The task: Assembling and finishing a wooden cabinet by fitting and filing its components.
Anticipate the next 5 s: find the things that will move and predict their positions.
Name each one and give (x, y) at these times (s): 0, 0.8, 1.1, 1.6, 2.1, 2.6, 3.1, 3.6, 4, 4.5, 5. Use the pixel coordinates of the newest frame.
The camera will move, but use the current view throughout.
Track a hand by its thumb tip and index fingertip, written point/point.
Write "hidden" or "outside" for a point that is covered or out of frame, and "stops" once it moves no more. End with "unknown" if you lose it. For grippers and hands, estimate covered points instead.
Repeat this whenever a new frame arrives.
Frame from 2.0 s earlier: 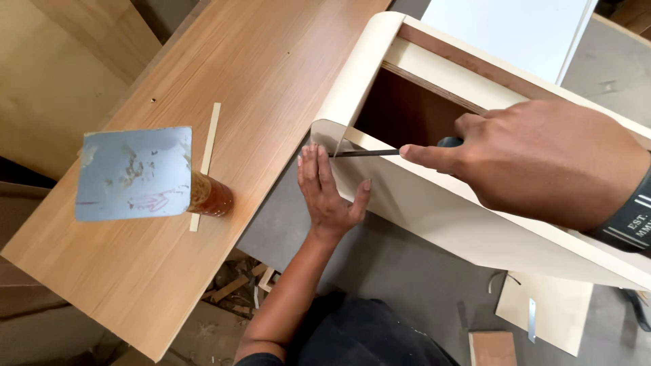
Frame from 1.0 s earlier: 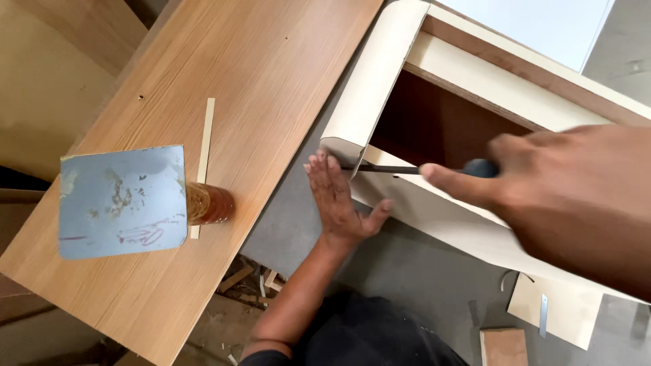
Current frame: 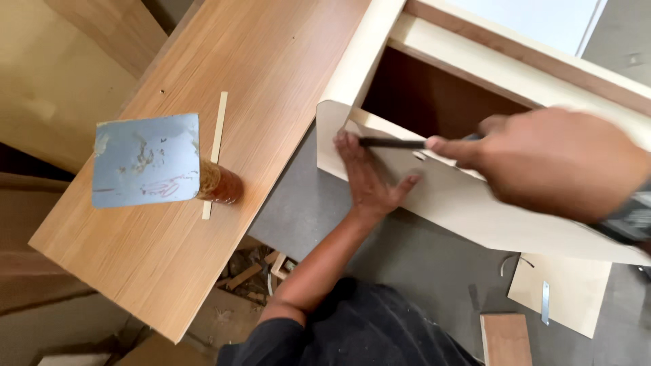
flat metal file with black and yellow handle: (417, 144) (449, 169) (474, 174) (499, 180) (550, 186) (553, 217) (584, 226) (605, 238) (600, 249) (642, 244) outside
left hand: (414, 181)/(350, 140) (447, 205)/(383, 168) (466, 207)/(396, 164) (484, 225)/(418, 180) (512, 232)/(447, 178) (526, 252)/(476, 197) (537, 261)/(489, 204) (546, 276)/(507, 222) (556, 281)/(518, 227) (577, 287)/(544, 228) (586, 294)/(556, 235)
right hand: (510, 151)/(437, 139) (546, 179)/(473, 166) (560, 193)/(506, 170) (611, 205)/(527, 195) outside/(570, 197) outside/(595, 216) outside/(634, 233) outside outside outside outside

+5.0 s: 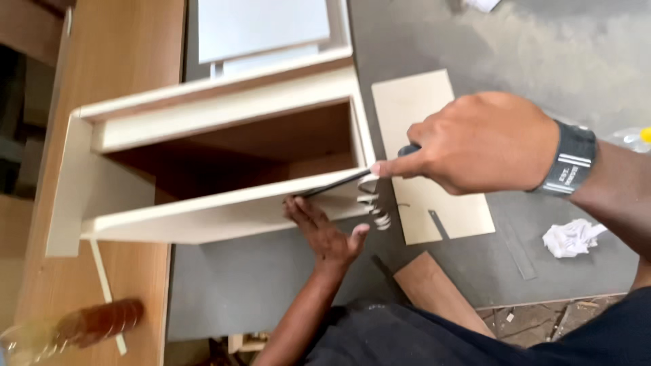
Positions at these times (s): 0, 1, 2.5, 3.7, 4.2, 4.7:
flat metal file with black and yellow handle: (356, 176) (365, 179) (501, 228) (237, 224) (124, 134) (79, 132)
left hand: (368, 224)/(303, 198) (376, 220)/(316, 199) (349, 174)/(328, 180) (74, 242)/(24, 228) outside outside/(40, 76)
right hand: (425, 144)/(376, 161) (440, 152)/(399, 169) (518, 280)/(517, 256) (254, 280)/(261, 253) (142, 159)/(145, 136) (83, 147)/(91, 125)

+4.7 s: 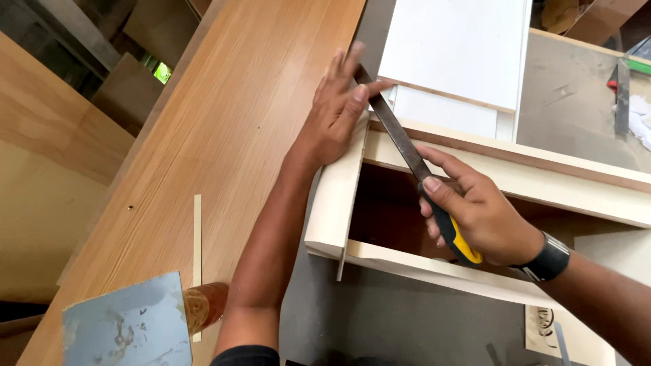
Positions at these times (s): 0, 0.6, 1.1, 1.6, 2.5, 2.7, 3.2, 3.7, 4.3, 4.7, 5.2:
flat metal file with black and yellow handle: (411, 158) (390, 155) (386, 153) (384, 161) (390, 202) (394, 207) (393, 205) (382, 212) (379, 220) (380, 220) (394, 225)
left hand: (360, 89)/(385, 76) (350, 90)/(375, 98) (346, 85)/(375, 95) (343, 93)/(370, 101) (345, 124)/(372, 112) (338, 119)/(353, 81) (340, 117)/(366, 89) (324, 116)/(352, 104) (336, 120)/(356, 106) (348, 127)/(365, 113) (347, 132)/(368, 122)
right hand: (429, 183)/(411, 150) (411, 184)/(403, 148) (401, 184)/(399, 146) (409, 189)/(401, 151) (410, 241)/(399, 200) (411, 241)/(399, 201) (410, 243)/(402, 196) (395, 243)/(390, 196) (387, 246)/(386, 198) (386, 251)/(386, 203) (402, 279)/(401, 220)

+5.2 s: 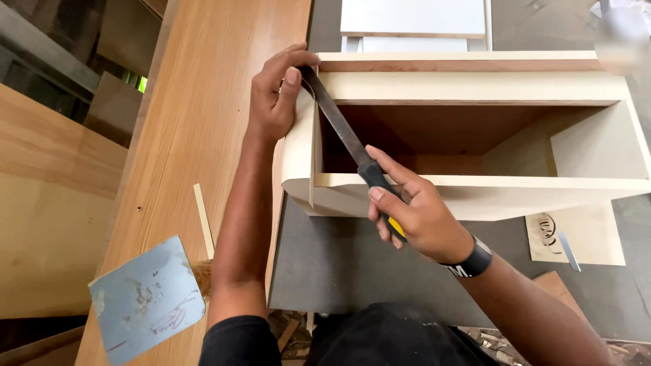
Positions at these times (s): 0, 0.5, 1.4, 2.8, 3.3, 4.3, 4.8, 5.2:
flat metal file with black and yellow handle: (357, 150) (345, 144) (330, 148) (338, 172) (320, 177) (359, 166) (348, 155) (309, 158)
left hand: (290, 70)/(313, 61) (284, 61)/(302, 46) (274, 68)/(283, 50) (298, 127)/(323, 122) (260, 142)/(291, 122) (296, 254)/(291, 236) (297, 104)/(323, 81) (262, 104)/(286, 102)
right hand: (371, 195)/(366, 148) (365, 183)/(359, 148) (353, 190)/(346, 152) (364, 216)/(352, 176) (354, 229)/(344, 183) (393, 212)/(379, 169) (374, 192)/(365, 154) (347, 203)/(334, 165)

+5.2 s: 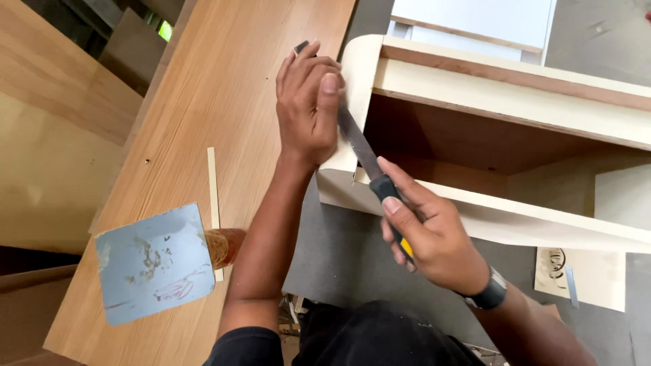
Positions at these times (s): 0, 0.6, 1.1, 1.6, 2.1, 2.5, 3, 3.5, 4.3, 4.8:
flat metal file with black and yellow handle: (361, 150) (433, 138) (432, 137) (372, 91) (371, 66) (452, 20) (481, 74) (453, 81) (436, 81) (394, 80)
left hand: (328, 80)/(347, 83) (327, 127)/(322, 61) (366, 209)/(347, 161) (368, 161)/(329, 91) (361, 108)/(330, 45) (382, 78)/(375, 40) (384, 36)/(369, 56) (347, 25)/(344, 15) outside outside/(369, 9)
right hand: (393, 207)/(384, 162) (462, 242)/(459, 179) (492, 184)/(480, 134) (440, 110)/(401, 102) (415, 105)/(391, 80) (482, 79)/(471, 40) (523, 119)/(498, 83) (498, 126)/(485, 88) (469, 112)/(446, 91) (420, 114)/(411, 77)

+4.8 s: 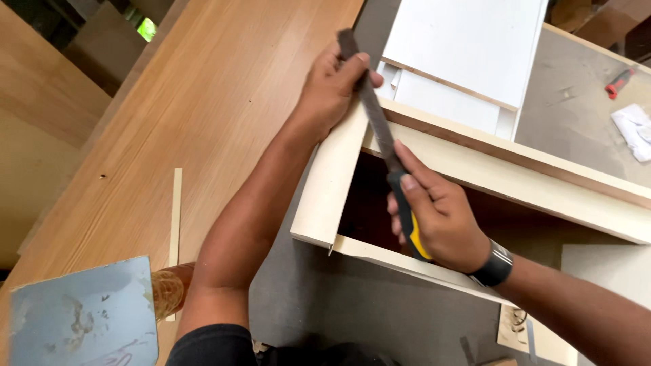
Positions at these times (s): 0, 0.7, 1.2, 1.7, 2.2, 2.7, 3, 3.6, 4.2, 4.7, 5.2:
flat metal file with black and yellow handle: (384, 142) (387, 137) (512, 176) (391, 258) (367, 279) (348, 250) (343, 245) (361, 248) (374, 250) (350, 238) (364, 249)
left hand: (370, 58)/(365, 66) (356, 59)/(358, 55) (354, 265)/(359, 189) (307, 287)/(320, 243) (303, 252)/(321, 215) (281, 234)/(307, 219) (287, 242)/(307, 242) (314, 233)/(333, 213) (312, 240)/(332, 222) (267, 230)/(309, 234) (308, 249)/(323, 236)
right hand: (409, 184)/(403, 142) (413, 180)/(402, 136) (543, 242)/(532, 171) (436, 333)/(427, 293) (416, 329)/(419, 297) (387, 303)/(390, 272) (374, 294)/(380, 273) (376, 292)/(385, 270) (386, 289)/(403, 268) (368, 279)/(377, 257) (396, 297)/(399, 282)

